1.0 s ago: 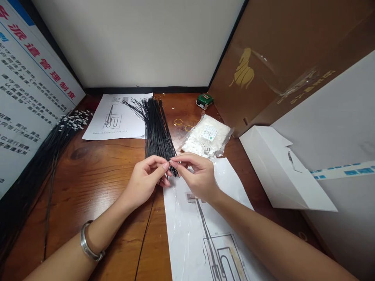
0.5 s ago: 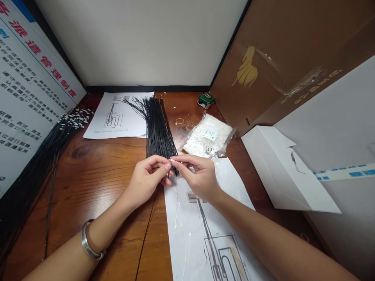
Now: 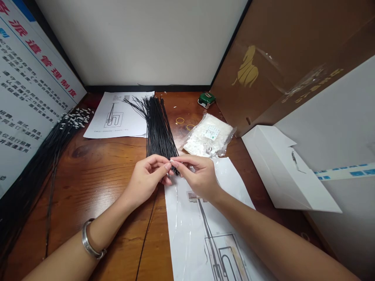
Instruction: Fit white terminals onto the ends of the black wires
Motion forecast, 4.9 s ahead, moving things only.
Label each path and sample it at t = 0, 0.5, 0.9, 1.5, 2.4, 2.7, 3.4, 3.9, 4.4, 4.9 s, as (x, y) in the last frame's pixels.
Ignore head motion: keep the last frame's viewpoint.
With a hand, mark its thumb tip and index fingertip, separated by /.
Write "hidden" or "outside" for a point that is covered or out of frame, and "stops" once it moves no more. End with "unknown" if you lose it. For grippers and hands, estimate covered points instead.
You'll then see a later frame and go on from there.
right hand: (174, 162)/(169, 162) (175, 162)/(173, 160) (176, 162)/(173, 161) (176, 160)/(173, 159) (178, 159)/(176, 157) (178, 158)/(175, 156) (175, 161)/(173, 160) (175, 160)/(171, 158) stops

